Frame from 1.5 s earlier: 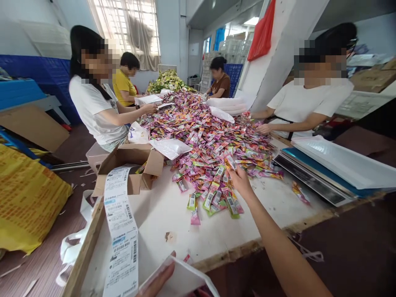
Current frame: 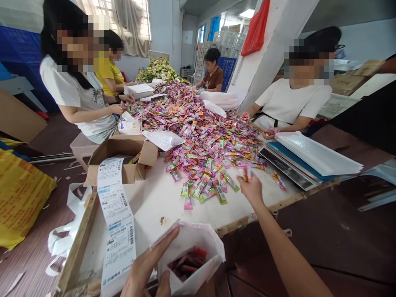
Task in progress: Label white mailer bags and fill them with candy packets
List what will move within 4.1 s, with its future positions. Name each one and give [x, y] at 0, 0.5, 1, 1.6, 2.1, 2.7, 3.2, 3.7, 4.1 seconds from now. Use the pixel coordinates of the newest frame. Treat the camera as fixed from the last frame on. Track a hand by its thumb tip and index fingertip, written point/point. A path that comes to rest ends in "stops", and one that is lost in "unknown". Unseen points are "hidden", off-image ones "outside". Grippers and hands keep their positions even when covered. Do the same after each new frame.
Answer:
white bubble mailer: [192, 257] outside [191, 296] [185, 273] [164, 285] [183, 270] [179, 267] [177, 267] [175, 269]
handful of orange and pink candy packets: [246, 172] [234, 184] [229, 199] [217, 208] [173, 265] [177, 274] [175, 273] stops
handful of green and pink candy packets: [204, 189] [204, 189] [204, 189] [204, 189] [204, 189] [204, 189] [199, 190] [196, 190] [191, 183]
left hand: [163, 266]/[174, 229] outside/[171, 261] outside/[173, 263] outside/[170, 246] [168, 294]/[181, 265] [157, 286]/[166, 236] [156, 281]/[164, 234] stops
right hand: [237, 175]/[241, 176] [225, 180]/[229, 180] [219, 202]/[220, 197] [206, 217]/[211, 209] [172, 281]/[166, 249] [216, 186]/[220, 186] [209, 205]/[205, 202] [201, 194]/[201, 182] [201, 182]/[190, 175]

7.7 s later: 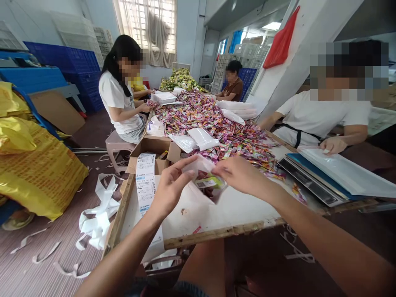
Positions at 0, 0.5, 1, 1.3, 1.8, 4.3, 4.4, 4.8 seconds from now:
white bubble mailer: [195, 194] [209, 162] [193, 227] [188, 230] [161, 203] stops
strip of shipping labels: [146, 188] [146, 188] [146, 188] [146, 188] [146, 188] [125, 196] [122, 200] [117, 208]
printed shipping label: hidden hidden hidden hidden hidden [121, 219] [109, 212] [166, 212]
left hand: [196, 171]/[199, 158] [179, 205]/[182, 205] [192, 241]/[196, 271] [186, 240]/[184, 278] [169, 241]/[172, 246] [135, 208]/[146, 201] unknown
right hand: [215, 166]/[224, 176] [233, 172]/[235, 179] [202, 266]/[202, 275] [188, 268]/[185, 279] unknown

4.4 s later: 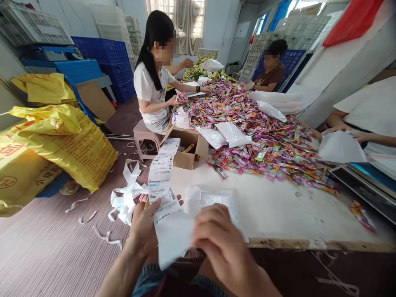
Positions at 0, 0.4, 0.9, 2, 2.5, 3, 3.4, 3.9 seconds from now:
white bubble mailer: [212, 137] [212, 137] [213, 135] [227, 208] stops
strip of shipping labels: [165, 193] [155, 199] [177, 196] [165, 198] [180, 191] [146, 200] [157, 198] hidden
printed shipping label: [201, 235] [207, 213] [182, 205] stops
printed shipping label: hidden [152, 201] [176, 214] [163, 210] [185, 222] [249, 202] [216, 209] [217, 206]
right hand: [211, 227]/[207, 241] [200, 207]/[205, 193] [220, 130]/[225, 139] [196, 211]/[198, 190] [199, 227]/[195, 210] [236, 187]/[237, 188] [211, 225]/[208, 189] [243, 131]/[244, 134]

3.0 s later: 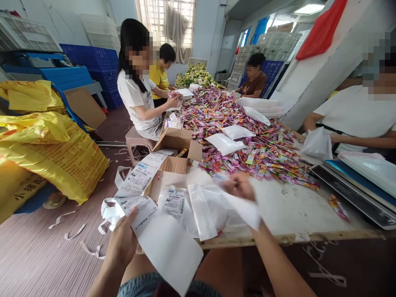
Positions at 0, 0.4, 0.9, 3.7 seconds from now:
white bubble mailer: [224, 144] [224, 144] [224, 135] [221, 198]
white bubble mailer: [238, 132] [238, 132] [238, 132] [234, 141]
strip of shipping labels: [139, 206] [150, 205] hidden [183, 194]
printed shipping label: [238, 202] [209, 212] [210, 209] hidden
left hand: [140, 208]/[144, 202] [148, 208]/[149, 201] unknown
right hand: [225, 188]/[227, 189] [204, 228]/[201, 193] [231, 136]/[232, 139] [252, 139]/[252, 141]

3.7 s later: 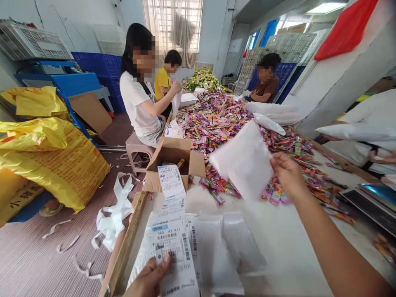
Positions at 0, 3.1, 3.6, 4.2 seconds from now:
strip of shipping labels: [173, 235] [129, 239] [148, 245] [176, 254]
printed shipping label: hidden [126, 248] [146, 267] outside
printed shipping label: hidden [139, 191] [154, 204] [176, 222]
left hand: [172, 254]/[181, 253] [118, 253]/[130, 237] unknown

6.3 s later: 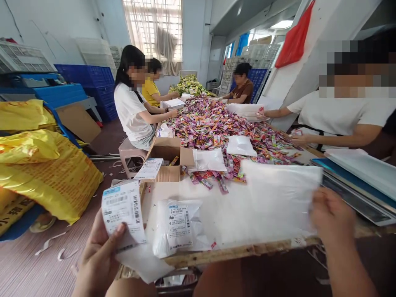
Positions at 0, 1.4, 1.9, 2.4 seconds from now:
white bubble mailer: [282, 198] [206, 226] stops
white bubble mailer: [209, 160] [209, 160] [207, 161] [218, 185]
strip of shipping labels: [126, 210] hidden hidden [141, 218]
printed shipping label: [123, 214] [196, 218] [203, 228] [203, 228]
right hand: [292, 190]/[287, 189] [206, 201]/[210, 197] [215, 167]/[214, 169] [247, 190]/[249, 194]

